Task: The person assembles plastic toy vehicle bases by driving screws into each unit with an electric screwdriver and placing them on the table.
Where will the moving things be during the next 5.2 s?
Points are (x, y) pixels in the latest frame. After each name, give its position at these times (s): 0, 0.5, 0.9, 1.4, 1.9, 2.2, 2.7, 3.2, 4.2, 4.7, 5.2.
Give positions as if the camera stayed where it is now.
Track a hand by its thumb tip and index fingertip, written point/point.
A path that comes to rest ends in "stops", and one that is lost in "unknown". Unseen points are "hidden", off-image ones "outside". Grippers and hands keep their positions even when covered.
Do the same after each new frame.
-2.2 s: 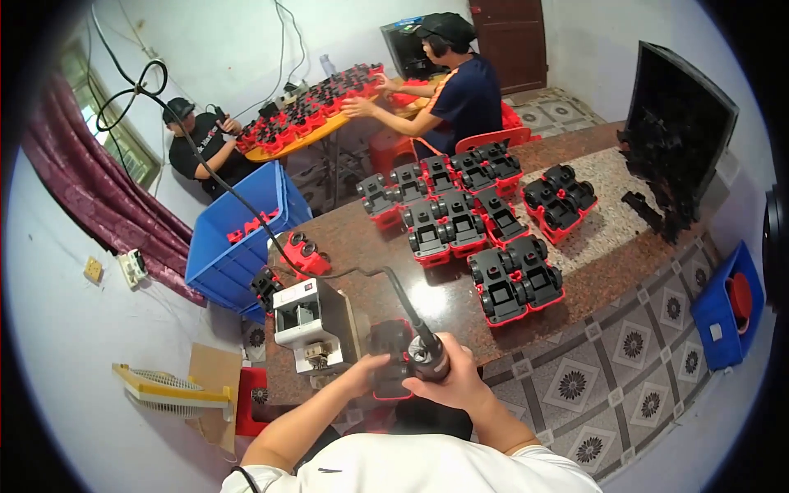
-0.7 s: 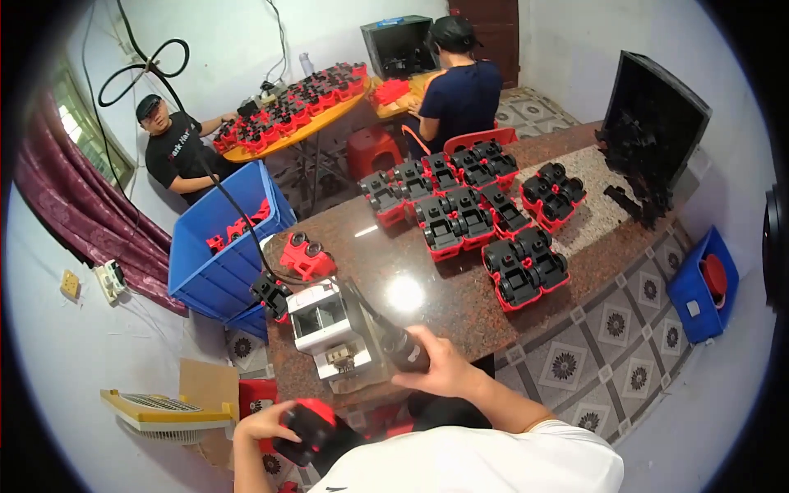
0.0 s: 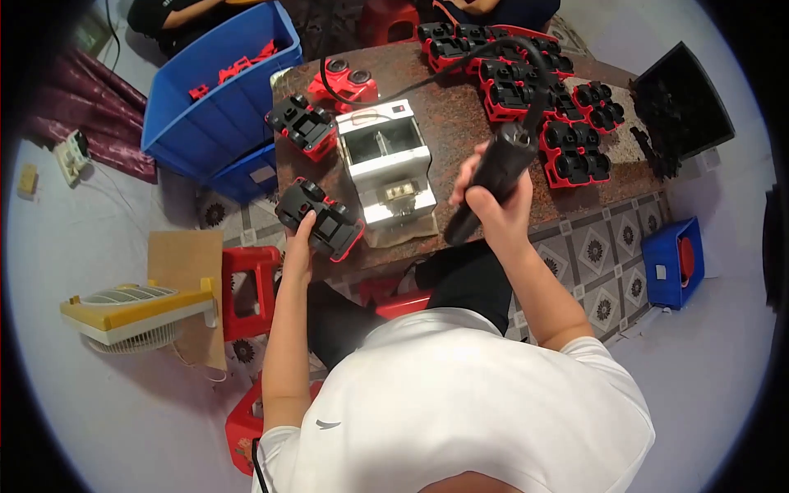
black electric screwdriver: (491, 182) (438, 163) (431, 171) (395, 160) (364, 187) (356, 170) (423, 163) (418, 157) (319, 213) (417, 173) (433, 180)
right hand: (462, 193)/(482, 151) (402, 174)/(427, 131) (392, 188)/(418, 141) (366, 171)/(379, 128) (331, 223)/(334, 171) (324, 205)/(326, 159) (388, 182)/(408, 128) (398, 149)/(407, 125) (288, 265)/(290, 205) (384, 191)/(405, 134) (401, 193)/(427, 145)

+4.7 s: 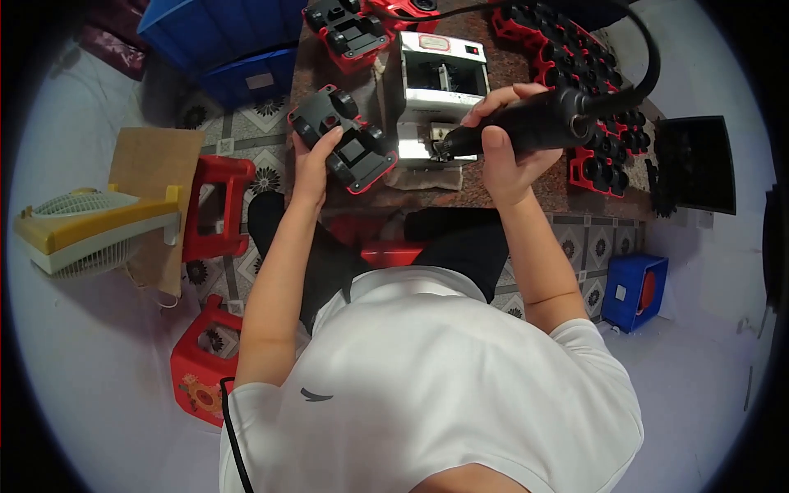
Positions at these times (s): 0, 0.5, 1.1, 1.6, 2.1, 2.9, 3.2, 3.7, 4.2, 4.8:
black electric screwdriver: (520, 126) (522, 139) (399, 7) outside (365, 4) (523, 141) (509, 107) (359, 37) (323, 37) (262, 33)
red and black toy vehicle base: (341, 138) (343, 136) (353, 148) (358, 153) (359, 152) (351, 150) (351, 149) (361, 151) stops
left hand: (337, 129)/(319, 114) (339, 129)/(320, 113) (347, 141)/(331, 122) (350, 144)/(331, 124) (353, 144)/(334, 120) (346, 143)/(333, 124) stops
right hand: (477, 129)/(518, 79) (483, 138)/(527, 100) (354, 5)/outside (312, 25)/outside (311, 33)/outside (497, 146)/(534, 102) (496, 89)/(506, 70) (315, 38)/(348, 2) (280, 50)/(305, 17) (222, 68)/(248, 19)

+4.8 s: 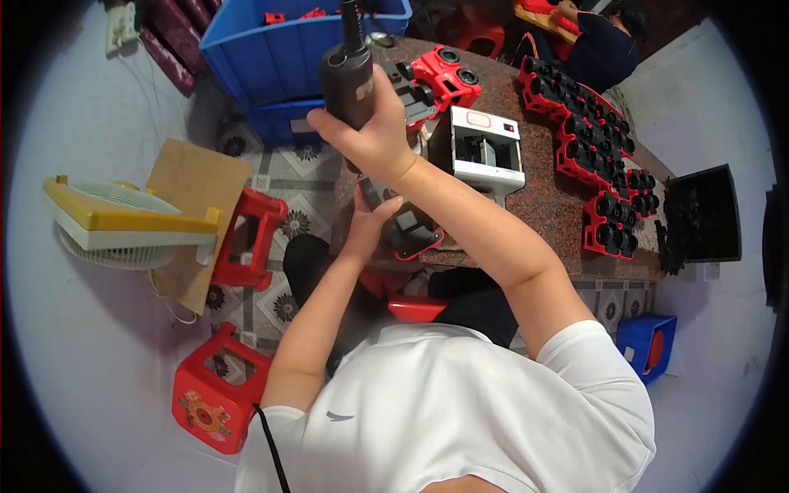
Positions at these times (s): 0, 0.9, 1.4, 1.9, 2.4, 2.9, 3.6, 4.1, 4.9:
black electric screwdriver: (350, 96) (608, 271) (640, 317) (647, 248) (589, 217) (548, 207) (522, 197) (512, 195) (485, 180)
red and black toy vehicle base: (401, 213) (388, 143) stops
red and black toy vehicle base: (599, 224) (599, 224) (597, 218) (451, 296) (370, 216) (376, 210) stops
left hand: (397, 199)/(379, 180) (458, 212)/(466, 215) (597, 214)/(585, 218) (434, 312)/(444, 267) (366, 216)/(354, 212) (369, 207)/(353, 189) (380, 202)/(362, 187) stops
right hand: (310, 118)/(340, 79) (580, 284)/(613, 248) (612, 320)/(658, 292) (642, 245)/(650, 218) (570, 214)/(594, 181) (517, 210)/(551, 174) (499, 204)/(515, 155) (501, 193)/(511, 152) (437, 198)/(462, 155)

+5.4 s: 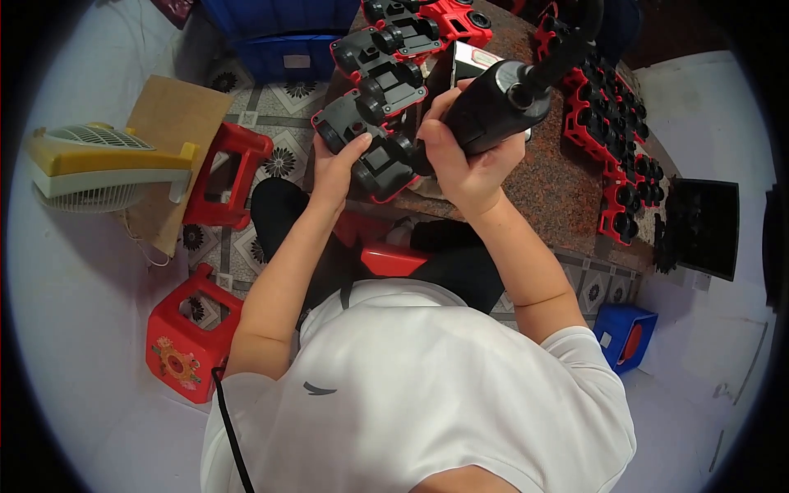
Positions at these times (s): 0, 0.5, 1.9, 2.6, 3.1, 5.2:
black electric screwdriver: (487, 112) (556, 153) (488, 154) (430, 142) (560, 144) (537, 111)
right hand: (423, 122)/(458, 79) (524, 138)/(567, 114) (460, 174)/(476, 100) (369, 174)/(391, 111) (534, 137)/(562, 101) (529, 81)/(535, 71)

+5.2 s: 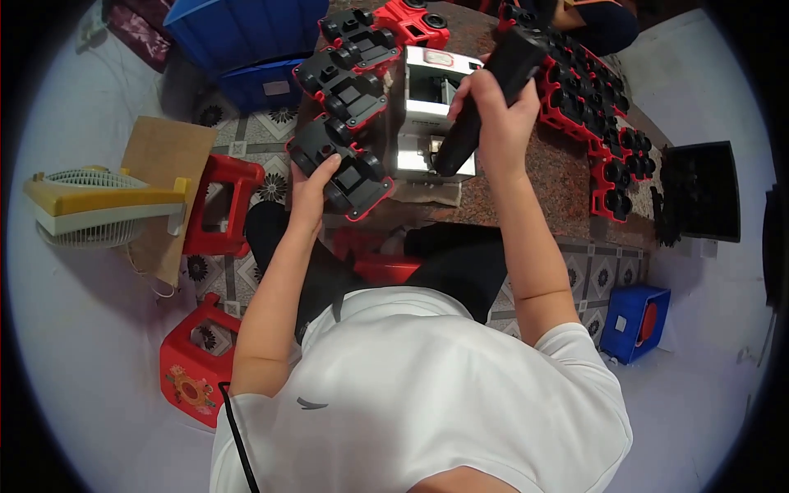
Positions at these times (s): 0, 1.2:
black electric screwdriver: (491, 99) (336, 28)
right hand: (476, 70)/(483, 60) (285, 44)/(323, 10)

